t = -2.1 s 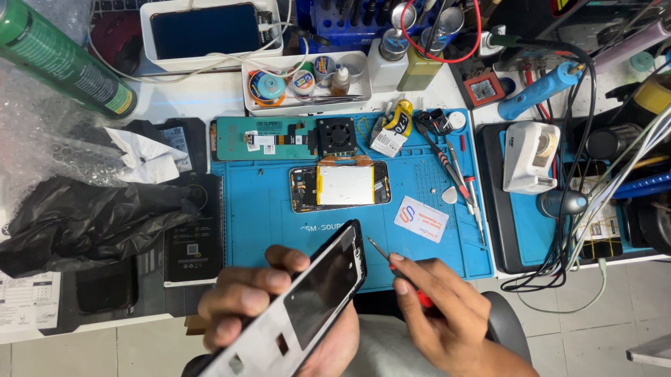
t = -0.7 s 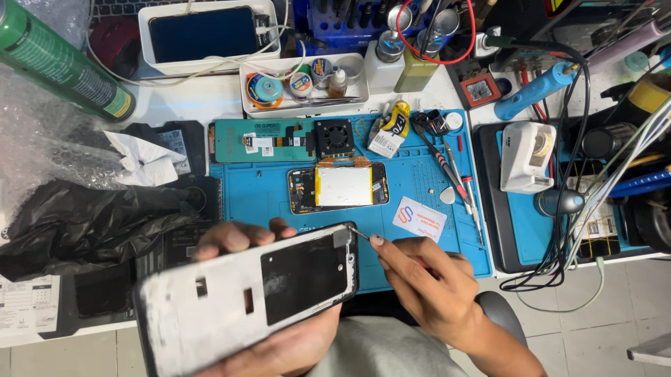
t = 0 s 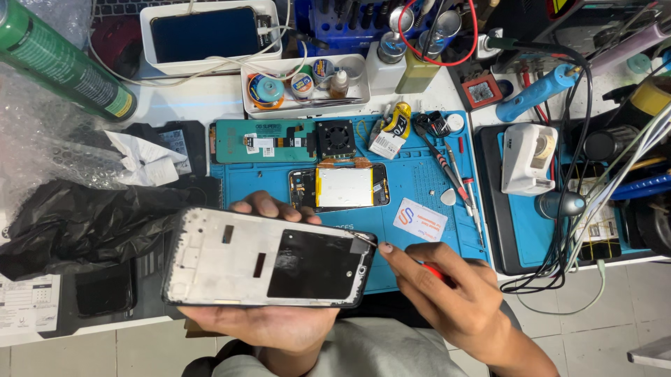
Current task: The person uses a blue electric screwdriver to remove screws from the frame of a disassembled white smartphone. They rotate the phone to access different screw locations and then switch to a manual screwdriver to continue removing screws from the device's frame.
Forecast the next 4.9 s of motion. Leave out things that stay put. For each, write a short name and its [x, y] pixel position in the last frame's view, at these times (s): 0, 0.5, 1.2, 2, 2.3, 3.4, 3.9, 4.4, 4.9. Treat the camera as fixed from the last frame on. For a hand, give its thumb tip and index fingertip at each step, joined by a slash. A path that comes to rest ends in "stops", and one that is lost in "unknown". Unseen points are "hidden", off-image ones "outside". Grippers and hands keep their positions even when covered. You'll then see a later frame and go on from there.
white and black smartphone frame: [270, 259] [318, 246] [345, 247] [363, 257] [354, 250] [358, 244] [331, 222] stops
red-handled manual screwdriver: [421, 267] [431, 266] [420, 248] [424, 248] [431, 260] [437, 228] [424, 75] [433, 77] [434, 76]
left hand: [167, 303]/[249, 222] [233, 251]/[312, 188] [278, 244]/[340, 193] [299, 264]/[356, 210] [289, 264]/[350, 206] [294, 242]/[346, 196] [269, 221]/[316, 173] stops
right hand: [398, 270]/[389, 242] [405, 263]/[399, 240] [404, 252]/[403, 225] [407, 253]/[409, 227] [415, 262]/[414, 237] [421, 214]/[414, 192] [413, 75]/[406, 49] [422, 78]/[415, 53] [421, 69]/[416, 49]

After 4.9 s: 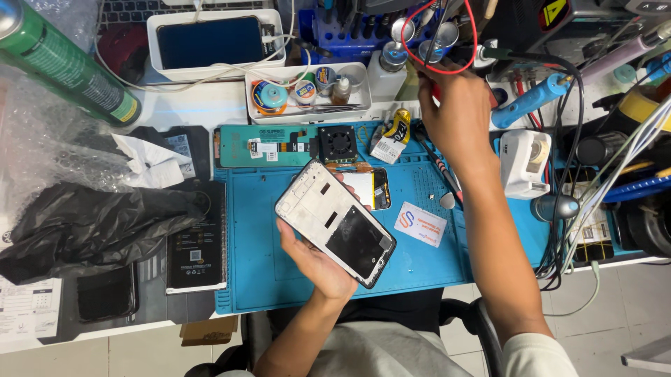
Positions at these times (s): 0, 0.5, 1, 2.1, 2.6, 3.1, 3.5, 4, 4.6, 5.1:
white and black smartphone frame: [334, 223] [334, 223] [300, 241] [310, 246] [309, 245] [316, 241] [346, 250] [354, 251] [366, 255] [363, 255]
red-handled manual screwdriver: [435, 87] [442, 107] [436, 258] [432, 259] [433, 262] [436, 260] [429, 253] [431, 257] [428, 262] [423, 260]
left hand: [275, 220]/[318, 174] [265, 213]/[326, 171] [213, 280]/[287, 198] [226, 285]/[301, 202] [226, 282]/[300, 208] [236, 266]/[303, 198] [274, 265]/[331, 200] [290, 265]/[339, 205] [313, 266]/[360, 215] [311, 262]/[358, 215]
right hand: [423, 80]/[418, 61] [423, 95]/[417, 79] [420, 252]/[419, 234] [410, 253]/[410, 232] [414, 253]/[410, 230] [424, 258]/[418, 236] [415, 253]/[409, 230] [416, 252]/[415, 230] [412, 254]/[414, 232] [404, 251]/[409, 229]

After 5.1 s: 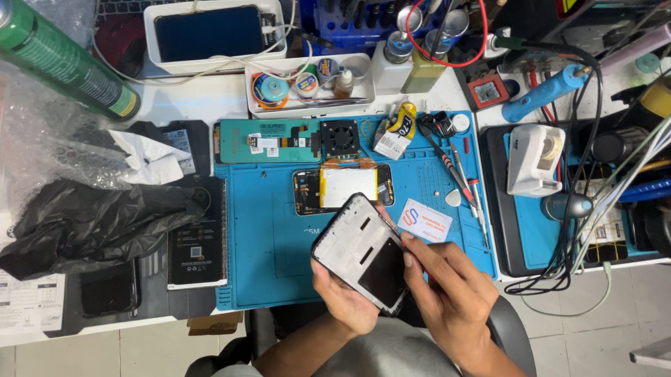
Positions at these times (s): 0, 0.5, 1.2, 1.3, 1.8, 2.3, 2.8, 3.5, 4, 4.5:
white and black smartphone frame: [365, 254] [362, 253] [372, 260] [370, 258] [380, 273] [380, 288] [388, 291] [381, 284] [389, 287] [392, 291]
red-handled manual screwdriver: [426, 263] [422, 261] [430, 256] [431, 259] [454, 251] [460, 235] [462, 239] [473, 229] [462, 237] [456, 245]
left hand: [311, 261]/[361, 213] [308, 253]/[358, 210] [314, 254]/[373, 215] [311, 253]/[371, 213] [318, 253]/[390, 226] [323, 237]/[404, 233] [340, 242]/[415, 244] [335, 241]/[406, 235] [344, 244]/[412, 241] [348, 249]/[416, 252]
right hand: [407, 253]/[412, 230] [405, 254]/[407, 230] [411, 251]/[414, 225] [414, 254]/[415, 229] [434, 248]/[436, 225] [445, 242]/[439, 216] [446, 246]/[439, 223] [465, 240]/[457, 215] [447, 250]/[438, 226] [436, 256]/[428, 232]

